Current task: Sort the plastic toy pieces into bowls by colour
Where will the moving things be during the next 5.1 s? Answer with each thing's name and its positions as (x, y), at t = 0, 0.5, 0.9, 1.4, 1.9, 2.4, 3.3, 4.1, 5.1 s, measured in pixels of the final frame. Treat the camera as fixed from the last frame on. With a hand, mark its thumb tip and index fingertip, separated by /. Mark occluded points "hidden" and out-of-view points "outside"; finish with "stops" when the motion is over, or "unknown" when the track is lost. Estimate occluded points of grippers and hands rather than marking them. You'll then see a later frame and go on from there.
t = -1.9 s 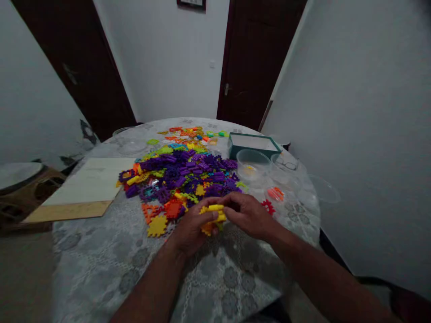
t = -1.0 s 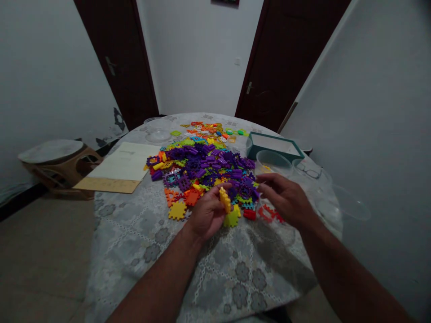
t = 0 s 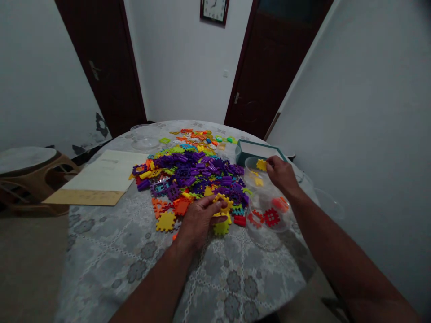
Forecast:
yellow toothed square tile: (261, 165) (252, 178) (252, 178) hidden hidden hidden hidden hidden hidden
yellow toothed frame piece: (222, 205) (230, 203) (264, 164) hidden hidden hidden hidden hidden hidden
small orange connector piece: hidden (181, 237) (181, 237) (181, 237) (184, 230) (189, 228) hidden hidden hidden
lime green toothed square tile: (221, 228) (221, 228) (221, 228) (221, 228) (219, 221) (209, 222) (204, 209) (206, 216) (208, 231)
left hand: (225, 202)/(223, 199) (228, 201)/(230, 207) (200, 193)/(205, 194) (182, 242)/(169, 205) (193, 241)/(182, 205) (200, 235)/(193, 199) (188, 211)/(190, 195) (196, 197)/(189, 185) unknown
right hand: (268, 164)/(266, 162) (233, 205)/(230, 204) (269, 163)/(267, 161) (229, 232)/(222, 216) (222, 228)/(219, 214) (212, 226)/(205, 212) (210, 215)/(204, 203) (211, 214)/(206, 201) (219, 201)/(217, 186)

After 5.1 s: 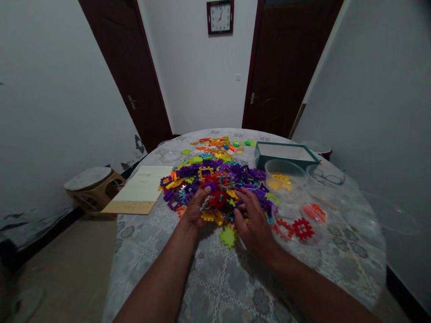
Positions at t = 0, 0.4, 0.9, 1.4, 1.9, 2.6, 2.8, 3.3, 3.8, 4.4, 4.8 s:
grey toothed piece: hidden hidden (232, 196) (231, 204) (233, 202) (262, 172) (256, 147) hidden hidden hidden hidden
grey toothed piece: hidden hidden hidden (213, 202) (212, 203) (212, 202) (212, 201) (212, 203) (221, 210) (248, 160) hidden
yellow square frame piece: hidden (215, 176) (211, 175) (212, 174) (208, 173) (208, 173) (209, 173) (208, 175) (210, 173) (202, 173) (202, 172)
small purple piece: hidden (217, 189) (214, 188) (215, 187) (212, 185) (212, 186) (213, 186) (212, 188) (213, 187) (207, 185) (207, 185)
yellow toothed square tile: hidden (213, 218) (211, 216) (212, 215) (211, 214) (210, 214) (210, 214) (212, 217) (211, 216) (206, 212) (207, 212)
red toothed ring piece: (217, 199) (222, 204) (232, 231) stops
right hand: (238, 210)/(235, 194) (237, 208)/(232, 191) (242, 207)/(238, 190) (241, 208)/(235, 195) (242, 204)/(239, 198) (266, 171)/(262, 171) (264, 150)/(260, 145) (230, 201)/(219, 193) (229, 209)/(220, 207) (252, 156)/(247, 153) (230, 220)/(218, 216)

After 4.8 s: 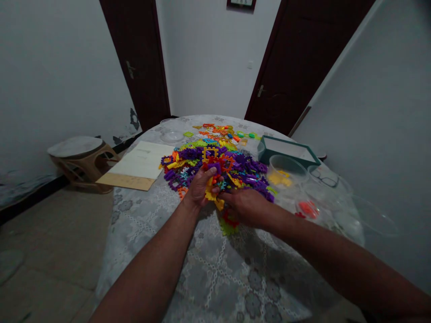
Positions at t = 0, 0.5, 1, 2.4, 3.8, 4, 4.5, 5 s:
grey toothed piece: hidden hidden hidden hidden hidden (243, 185) (256, 184) (261, 142)
yellow square frame piece: (210, 154) (211, 155) (220, 159) hidden hidden hidden hidden hidden
orange toothed frame piece: (226, 163) (228, 164) (235, 172) (238, 177) hidden hidden hidden hidden
small purple piece: (214, 169) (215, 169) (221, 173) (225, 177) stops
left hand: (217, 169)/(213, 167) (218, 170)/(214, 167) (225, 175)/(222, 171) (229, 178)/(227, 175) (229, 177)/(227, 177) (227, 177)/(228, 177) (227, 176)/(227, 174) (226, 177)/(224, 175)
right hand: (231, 206)/(220, 200) (241, 197)/(238, 202) (250, 150)/(246, 144) (246, 181)/(246, 182) (292, 189)/(284, 183) (250, 197)/(240, 188) (265, 191)/(256, 189) (266, 147)/(260, 139)

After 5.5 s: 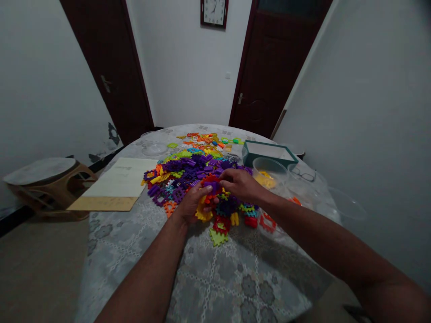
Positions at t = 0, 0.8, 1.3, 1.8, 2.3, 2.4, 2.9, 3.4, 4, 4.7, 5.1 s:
red toothed frame piece: (211, 181) (271, 199) hidden hidden hidden hidden hidden hidden hidden hidden hidden
red-orange toothed square tile: hidden (209, 180) (218, 188) (224, 194) (269, 211) (269, 220) stops
small purple piece: (212, 187) (212, 187) (218, 195) (223, 205) (217, 194) (218, 195) (219, 194) (257, 145) hidden hidden hidden
small yellow connector piece: hidden hidden hidden hidden hidden hidden hidden (205, 196) (205, 195) (253, 166) hidden
small orange connector piece: hidden hidden hidden hidden (213, 206) (213, 207) (212, 203) (211, 199) stops
yellow toothed square tile: (203, 214) (203, 213) (204, 218) (202, 225) (203, 219) (203, 219) (203, 220) (203, 215) stops
left hand: (214, 188)/(214, 183) (214, 188)/(213, 184) (221, 197)/(222, 190) (224, 206)/(229, 199) (220, 195)/(222, 192) (221, 196)/(221, 194) (223, 200)/(220, 199) (208, 181)/(216, 189) (207, 178)/(216, 191) (201, 175)/(219, 184) (198, 174)/(217, 182)
right hand: (222, 182)/(220, 184) (275, 195)/(273, 197) (245, 193)/(235, 186) (231, 193)/(222, 187) (272, 201)/(268, 203) (268, 200)/(263, 200) (224, 199)/(221, 199) (255, 148)/(257, 144) (211, 196)/(204, 194) (254, 168)/(251, 162) (243, 178)/(238, 171)

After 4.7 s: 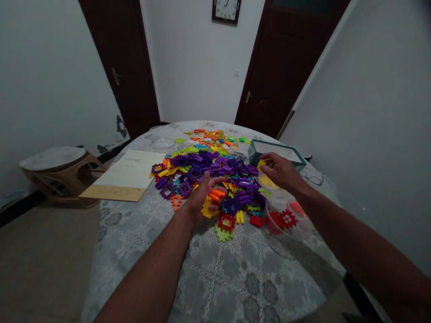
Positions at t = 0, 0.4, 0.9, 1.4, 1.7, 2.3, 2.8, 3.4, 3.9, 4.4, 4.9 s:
small orange connector piece: (217, 195) (217, 193) (220, 196) (294, 181) (309, 202) hidden hidden hidden hidden hidden hidden
yellow toothed square tile: (209, 209) (209, 209) (209, 210) (213, 205) (215, 203) (212, 202) (223, 191) (279, 174) hidden hidden hidden
left hand: (209, 171)/(226, 181) (206, 170)/(225, 178) (212, 172)/(230, 182) (210, 168)/(225, 179) (209, 168)/(223, 178) (201, 166)/(218, 175) (197, 166)/(216, 174) (215, 176)/(218, 178) (240, 207)/(241, 186) (256, 228)/(264, 192) (257, 217)/(266, 197)
right hand: (262, 167)/(259, 160) (251, 176)/(246, 169) (229, 196)/(220, 193) (300, 184)/(293, 181) (317, 191)/(313, 186) (228, 222)/(215, 217) (231, 203)/(223, 198) (285, 173)/(279, 167) (234, 257)/(228, 254) (225, 264)/(226, 263) (223, 260)/(218, 257)

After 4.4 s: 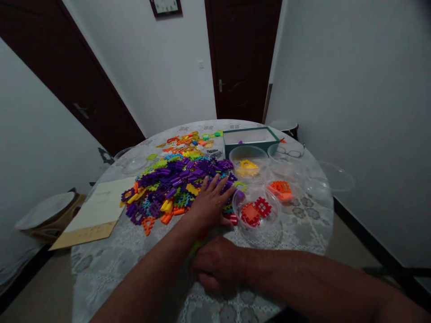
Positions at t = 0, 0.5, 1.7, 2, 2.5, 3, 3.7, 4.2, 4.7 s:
bunch of mixed toy pieces: hidden hidden hidden (210, 184) (196, 184) (183, 194) (161, 212) (168, 213) (169, 212)
purple toothed square tile: hidden hidden hidden hidden (196, 228) (164, 272) (189, 250) (204, 237) (200, 228)
left hand: (232, 229)/(235, 188) (232, 217)/(240, 193) (217, 202)/(222, 192) (217, 196)/(222, 191) (202, 193)/(206, 181) unknown
right hand: (201, 279)/(202, 278) (196, 277)/(193, 273) (201, 274)/(193, 274) (200, 274)/(194, 274) (199, 268)/(190, 269) (207, 233)/(196, 228) (188, 291)/(178, 291) (209, 229)/(201, 223) (203, 224)/(201, 218)

